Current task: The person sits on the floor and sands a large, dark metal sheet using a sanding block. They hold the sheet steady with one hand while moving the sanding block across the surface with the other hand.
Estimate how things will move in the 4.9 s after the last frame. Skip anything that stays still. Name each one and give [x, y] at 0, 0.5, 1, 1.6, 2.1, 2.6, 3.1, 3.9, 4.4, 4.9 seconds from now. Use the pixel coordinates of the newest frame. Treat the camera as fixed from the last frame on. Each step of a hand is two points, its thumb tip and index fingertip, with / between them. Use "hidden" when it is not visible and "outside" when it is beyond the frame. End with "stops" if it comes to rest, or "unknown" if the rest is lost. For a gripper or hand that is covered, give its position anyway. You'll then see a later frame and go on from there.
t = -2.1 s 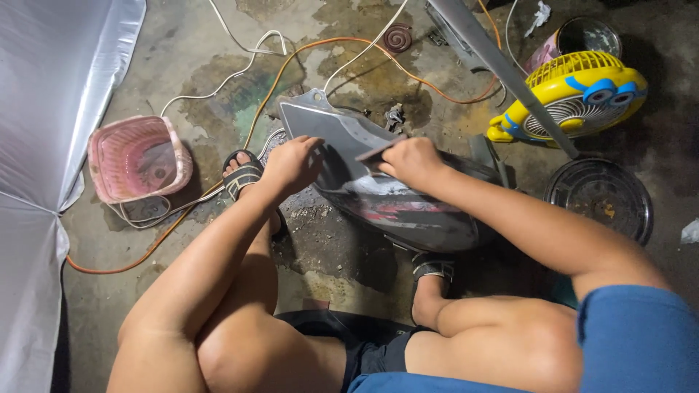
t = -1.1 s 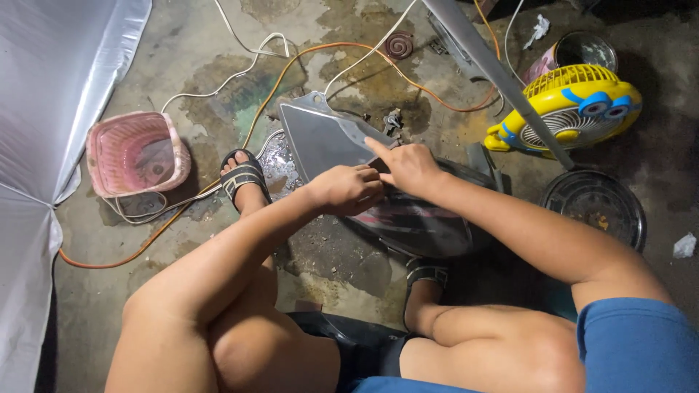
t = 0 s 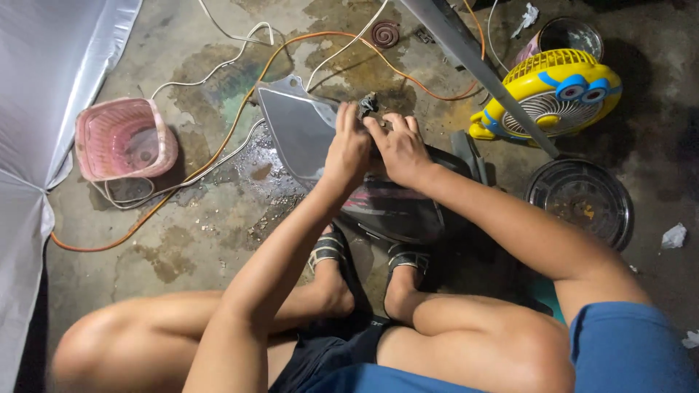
dark gray body panel: [363, 172] [365, 165] [374, 165] stops
sanding block with dark sandpaper: [362, 136] [366, 144] [338, 124] [364, 152] [322, 136] [355, 158] [356, 167] [319, 136] [349, 161] [314, 138]
left hand: [365, 138]/[358, 125] [380, 169]/[388, 138] [363, 155]/[356, 117] [386, 188]/[382, 143] [356, 151]/[328, 117] [394, 189]/[368, 143] [393, 197]/[370, 151] [357, 152]/[324, 119] [393, 190]/[362, 146] [352, 150]/[317, 120]
right hand: [380, 148]/[367, 124] [377, 147]/[385, 118] [407, 97]/[412, 88] [396, 102]/[404, 94] [397, 102]/[406, 93] [396, 102]/[405, 94] stops

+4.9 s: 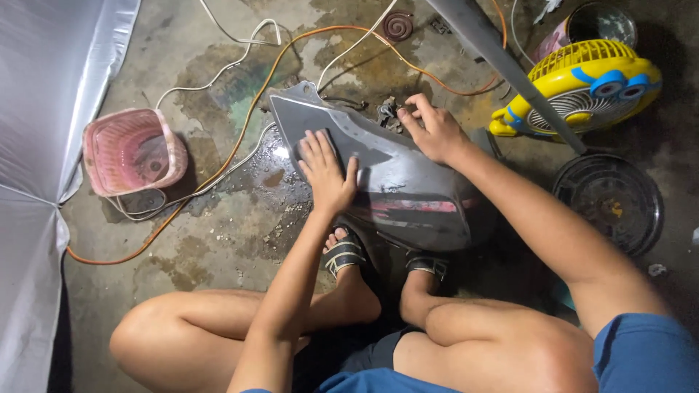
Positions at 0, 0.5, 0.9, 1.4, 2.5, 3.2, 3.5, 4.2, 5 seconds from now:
sanding block with dark sandpaper: [319, 152] [349, 169] [354, 173] [321, 150] [324, 152] [321, 152] [346, 159] [369, 167] [360, 153]
left hand: [358, 162]/[320, 133] [397, 191]/[357, 154] [399, 199]/[365, 158] [359, 159]/[322, 132] [363, 163]/[328, 132] [360, 162]/[324, 132] [387, 184]/[357, 145] [412, 206]/[388, 156] [400, 189]/[375, 139]
right hand: [400, 112]/[407, 105] [400, 110]/[405, 111] [400, 108]/[405, 115] [403, 109]/[408, 121] [401, 108]/[414, 130] [400, 109]/[417, 135] [401, 110]/[419, 134] [403, 108]/[420, 137] [405, 109]/[423, 139]

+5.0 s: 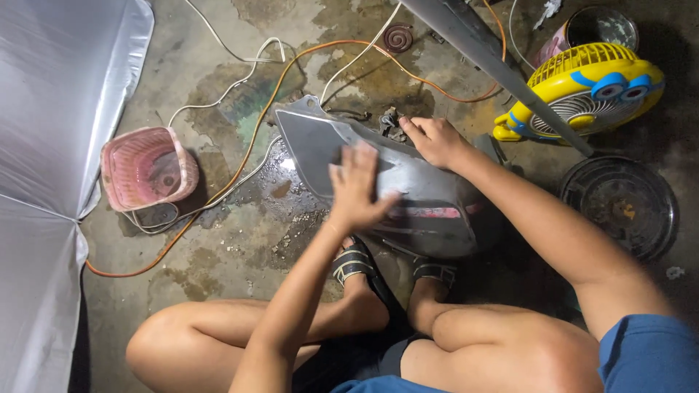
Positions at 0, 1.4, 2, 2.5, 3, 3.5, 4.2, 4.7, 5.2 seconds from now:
sanding block with dark sandpaper: [359, 163] [355, 166] [364, 188] [332, 166] [358, 179] [369, 185] [388, 191] [344, 167] [317, 154]
left hand: [400, 197]/[374, 149] [397, 193]/[369, 151] [416, 215]/[375, 178] [388, 188]/[344, 154] [420, 221]/[377, 173] [421, 229]/[387, 181] [438, 248]/[405, 191] [396, 194]/[355, 150] [365, 174]/[331, 144]
right hand: [402, 119]/[421, 147] [401, 118]/[413, 147] [399, 119]/[416, 148] [401, 121]/[414, 148] [401, 119]/[406, 142] [400, 121]/[407, 145] [398, 120]/[406, 147] [398, 121]/[403, 137] [400, 119]/[407, 145]

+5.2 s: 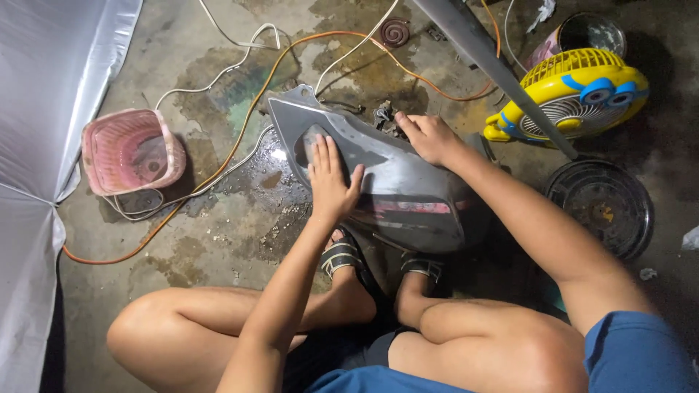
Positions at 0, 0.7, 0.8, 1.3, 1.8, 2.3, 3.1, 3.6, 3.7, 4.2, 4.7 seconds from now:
sanding block with dark sandpaper: [316, 147] [352, 179] [349, 179] [347, 178] [322, 142] [346, 157] [351, 155] [327, 132] [354, 148] [368, 166] [341, 146]
left hand: [364, 168]/[330, 137] [362, 198]/[374, 178] [360, 188]/[368, 178] [366, 193]/[365, 172] [346, 149]/[328, 122] [375, 167]/[354, 138] [393, 182]/[364, 137] [373, 148]/[333, 114] [404, 178]/[367, 131] [411, 200]/[386, 149] [387, 178]/[360, 137]

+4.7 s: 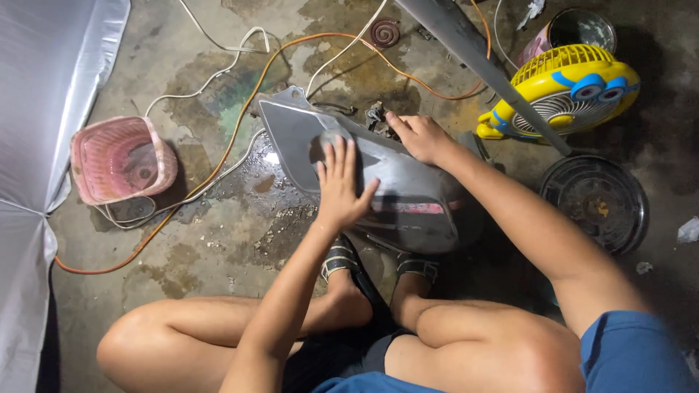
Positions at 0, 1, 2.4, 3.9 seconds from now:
sanding block with dark sandpaper: [332, 150] [365, 176] [369, 188] [328, 151]
left hand: [379, 182]/[351, 141] [417, 231]/[387, 173] [410, 250]/[390, 185] [369, 184]/[347, 140]

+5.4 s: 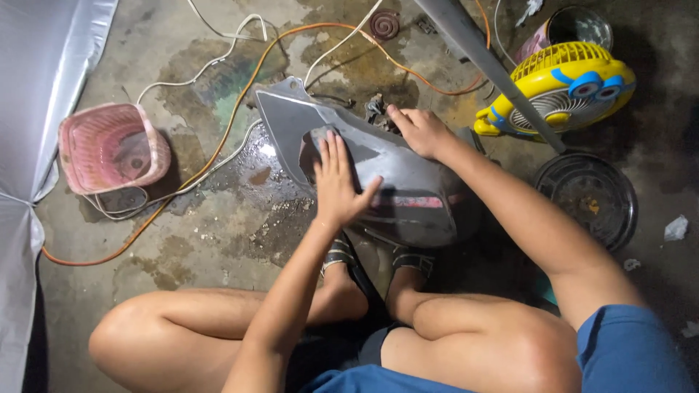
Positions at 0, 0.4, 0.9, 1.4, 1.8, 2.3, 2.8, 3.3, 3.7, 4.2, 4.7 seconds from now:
sanding block with dark sandpaper: [322, 150] [344, 166] [342, 165] [330, 149] [341, 166] [340, 163] [354, 169] [319, 144] [322, 150] [360, 178] [345, 166]
left hand: [383, 182]/[340, 138] [391, 208]/[358, 157] [370, 211]/[363, 166] [367, 181]/[342, 138] [394, 201]/[354, 154] [394, 191]/[350, 149] [403, 196]/[365, 155] [373, 167]/[327, 131] [376, 176]/[333, 138] [413, 218]/[374, 168] [388, 199]/[359, 156]

